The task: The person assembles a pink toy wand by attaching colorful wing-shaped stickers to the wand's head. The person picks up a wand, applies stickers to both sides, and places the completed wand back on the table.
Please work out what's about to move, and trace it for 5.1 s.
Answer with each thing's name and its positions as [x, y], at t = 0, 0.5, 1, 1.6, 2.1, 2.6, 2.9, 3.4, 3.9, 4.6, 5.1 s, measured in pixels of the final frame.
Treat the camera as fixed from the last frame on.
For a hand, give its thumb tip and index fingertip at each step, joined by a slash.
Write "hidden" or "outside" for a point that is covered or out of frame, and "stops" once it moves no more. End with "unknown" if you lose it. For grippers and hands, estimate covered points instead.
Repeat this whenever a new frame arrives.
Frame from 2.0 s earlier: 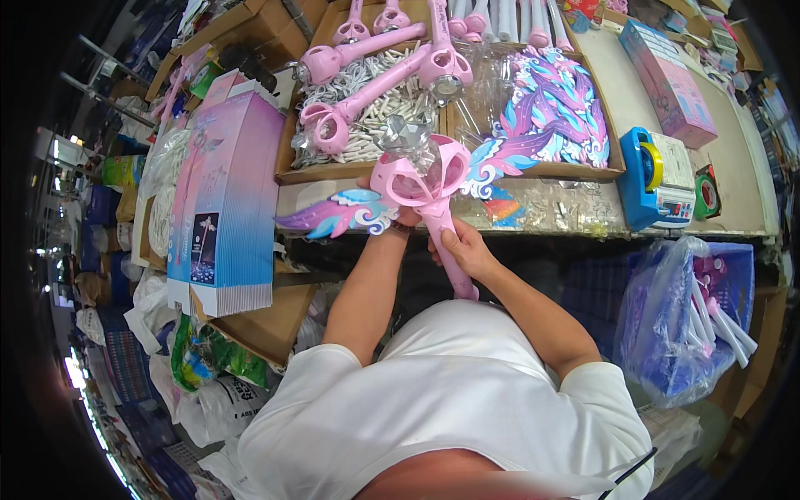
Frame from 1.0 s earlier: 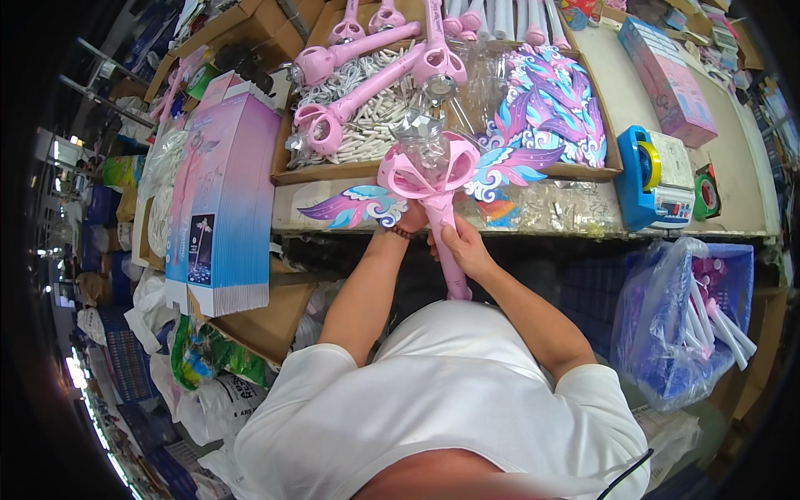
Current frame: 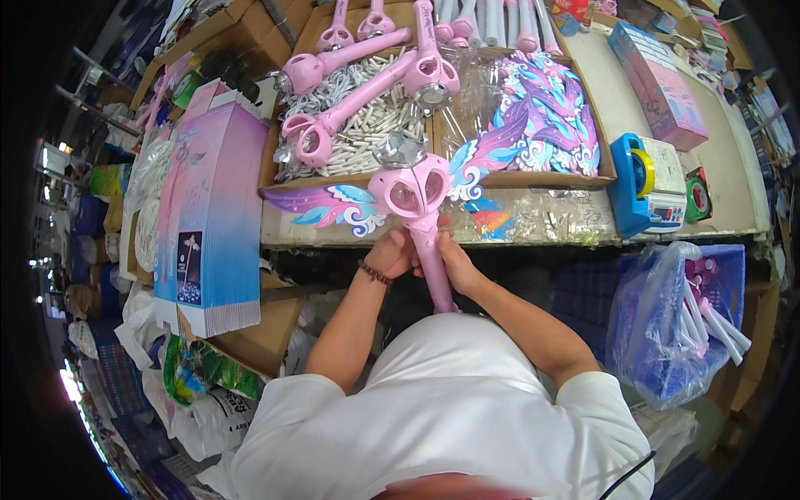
pink toy wand with silver crown: [421, 222] [430, 223] [421, 231] [417, 250] [399, 239] [390, 240] [391, 240] [396, 247] [404, 239] [409, 240] [411, 246]
purple and blue wing: [485, 154] [483, 154] [484, 160] [513, 172] [525, 167] [482, 182] [477, 177] [486, 197] [491, 172] [494, 173] [496, 179]
purple and blue wing: [328, 206] [334, 218] [326, 235] [321, 273] [305, 241] [301, 227] [303, 224] [317, 212] [311, 223] [315, 226] [312, 236]
left hand: [392, 228]/[433, 207] [376, 192]/[415, 179] [364, 186]/[412, 163] [358, 214]/[420, 183] [329, 202]/[406, 166] [340, 197]/[380, 166] [363, 188]/[411, 178] [394, 199]/[424, 221] [355, 186]/[417, 196] [351, 191]/[420, 174] [339, 199]/[421, 166]
right hand: [445, 232]/[415, 248] [455, 220]/[417, 248] [482, 197]/[451, 193] [493, 188]/[484, 193] [515, 186]/[511, 189] [436, 205]/[431, 203] [435, 208]/[431, 203] [436, 233]/[431, 233] [447, 210]/[439, 215] [452, 210]/[443, 215] [450, 214]/[444, 217]

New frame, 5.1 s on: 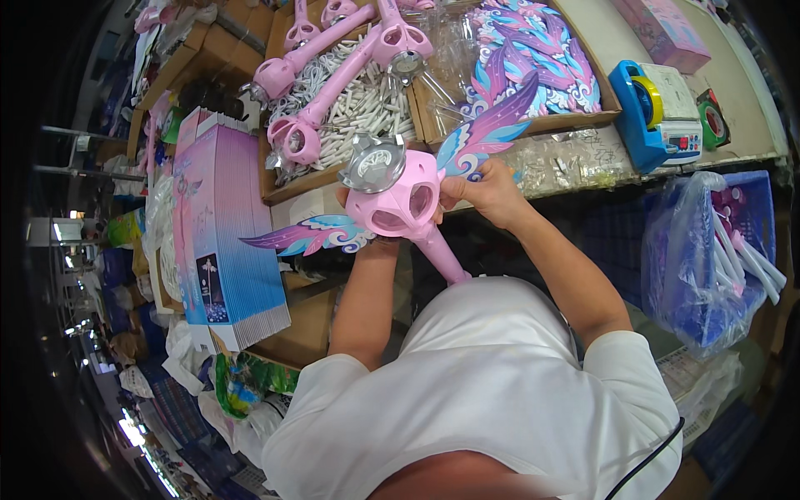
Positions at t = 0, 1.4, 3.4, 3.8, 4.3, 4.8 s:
pink toy wand with silver crown: [411, 222] [417, 199] [423, 222] [422, 230] [423, 232] [402, 223]
purple and blue wing: [485, 135] [515, 129] hidden hidden [513, 132] [513, 132]
purple and blue wing: [310, 235] [373, 226] [503, 136] [500, 136] [504, 148] [555, 127]
left hand: [328, 193]/[404, 139] [352, 173]/[388, 147] [354, 206]/[412, 150] [342, 229]/[440, 157] [346, 235]/[429, 161] [313, 217]/[376, 156]
right hand: [444, 182]/[440, 186] [501, 186]/[517, 149] [459, 183]/[455, 181] [452, 181]/[452, 178] [454, 184]/[452, 186] [534, 149]/[537, 154]

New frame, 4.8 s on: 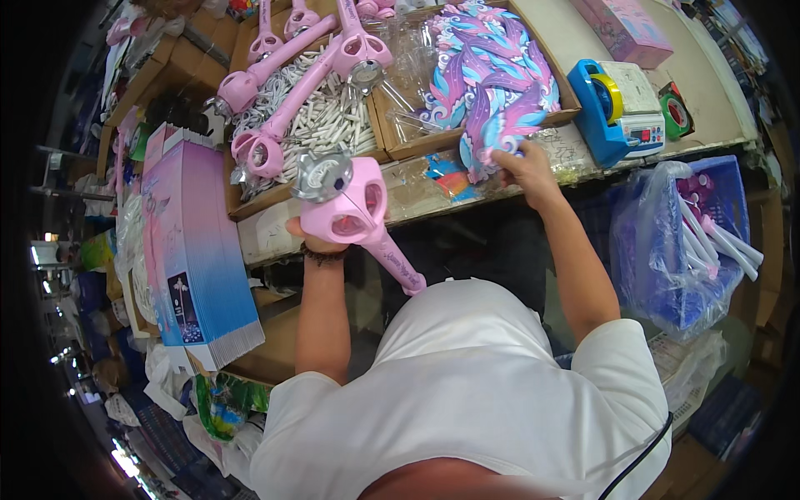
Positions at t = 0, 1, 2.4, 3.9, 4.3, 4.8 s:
pink toy wand with silver crown: [366, 231] [390, 208] [358, 220] [368, 218] [366, 215] [372, 213]
purple and blue wing: [476, 135] [476, 135] [476, 135] [479, 135] [457, 144] [444, 152]
purple and blue wing: [514, 127] [551, 140] stops
left hand: [279, 230]/[338, 166] [348, 189]/[342, 151] [311, 206]/[338, 170] [341, 226]/[358, 175] [328, 218]/[362, 170] [333, 212]/[368, 168]
right hand: [494, 151]/[497, 155] [409, 198]/[411, 148] [362, 231]/[367, 175] [484, 172]/[502, 154] [431, 176]/[429, 175] [404, 185]/[399, 183]

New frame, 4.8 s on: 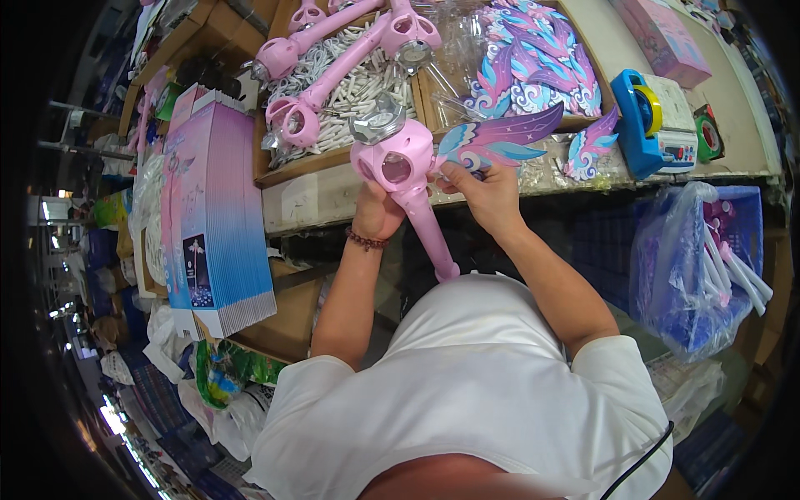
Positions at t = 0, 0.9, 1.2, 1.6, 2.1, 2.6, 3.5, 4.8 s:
pink toy wand with silver crown: [409, 192] [418, 190] [413, 189] [418, 189] [411, 180] [412, 177] [428, 183] [422, 185]
purple and blue wing: [495, 139] [508, 141] [500, 140] [495, 129] [483, 116] [474, 127] [504, 146] [497, 148]
left hand: [370, 186]/[408, 147] [389, 184]/[427, 152] [385, 183]/[425, 154] [386, 179]/[431, 151] [378, 168]/[405, 141] [418, 155]/[365, 127] [440, 167]/[381, 131] [383, 157]/[375, 131]
right hand: [445, 168]/[440, 166] [451, 165]/[449, 162] [445, 162]/[439, 166] [443, 157]/[439, 161] [439, 150]/[437, 156] [432, 160]/[432, 153] [458, 171]/[459, 168] [419, 191]/[446, 141]

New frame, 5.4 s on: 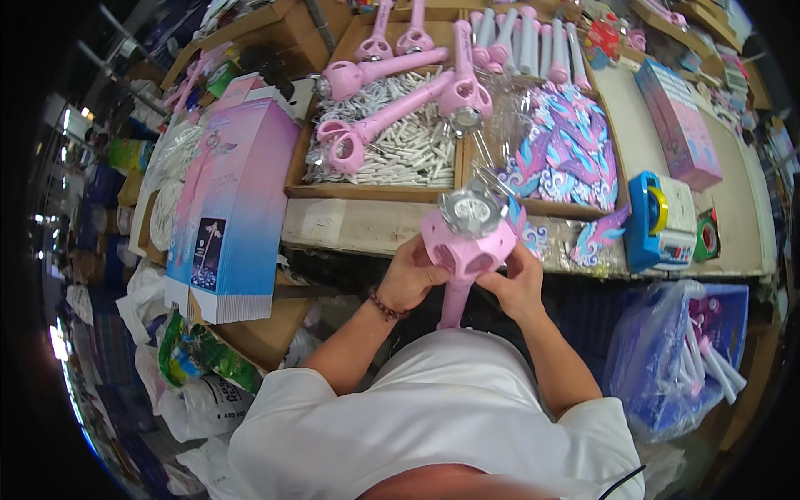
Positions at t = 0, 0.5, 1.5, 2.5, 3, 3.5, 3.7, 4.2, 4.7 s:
pink toy wand with silver crown: [464, 262] [465, 263] [449, 248] [454, 236] [484, 154] [574, 51] [565, 23] [550, 18] [537, 16]
purple and blue wing: [521, 222] [521, 222] [572, 233] hidden hidden hidden hidden hidden hidden
purple and blue wing: [600, 236] [600, 236] [600, 236] [602, 157] hidden hidden hidden hidden hidden
left hand: [444, 277]/[450, 230] [443, 283]/[449, 237] [450, 317]/[455, 295] [458, 316]/[461, 295] [491, 264]/[490, 226] [470, 241]/[465, 223] [467, 242]/[462, 228] [458, 256]/[458, 246] [460, 242]/[461, 234]
right hand: [472, 280]/[484, 234] [466, 275]/[480, 228] [571, 249]/[573, 243] [617, 169]/[629, 165] [472, 278]/[480, 245] [583, 98]/[580, 113] [571, 47]/[571, 63] [554, 25]/[562, 35] [537, 36]/[540, 37]

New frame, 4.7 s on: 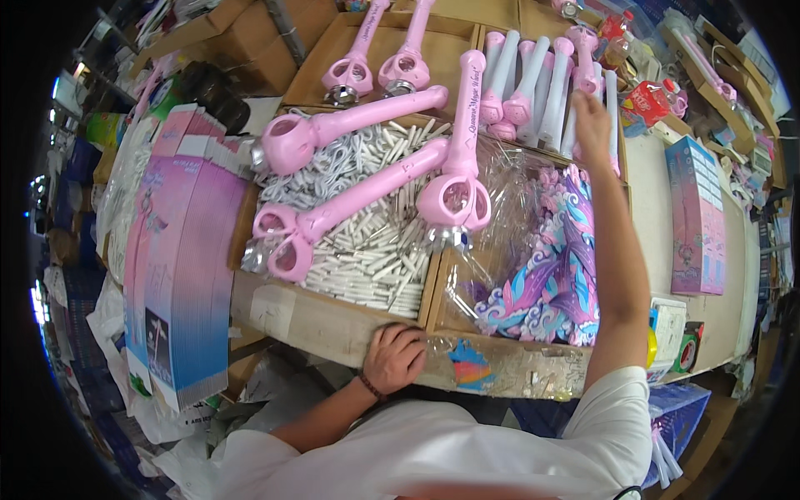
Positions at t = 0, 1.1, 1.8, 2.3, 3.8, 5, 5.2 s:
pink toy wand with silver crown: [585, 69] [599, 85] [599, 85] [599, 85] [599, 85] [599, 85] hidden
pink toy wand with silver crown: [462, 156] [459, 151] [403, 306] [410, 388] [428, 371] [417, 372] [418, 374]
left hand: [422, 354]/[424, 347] [428, 336]/[428, 330] [393, 351]/[396, 349] [441, 404]/[433, 357] [428, 394]/[436, 348] [405, 398]/[422, 356] [411, 403]/[427, 360]
right hand: [576, 94]/[577, 92] [436, 200]/[489, 165] [485, 385]/[466, 305] [483, 396]/[463, 343] [434, 397]/[417, 380] [417, 395]/[413, 364] [418, 395]/[414, 365]

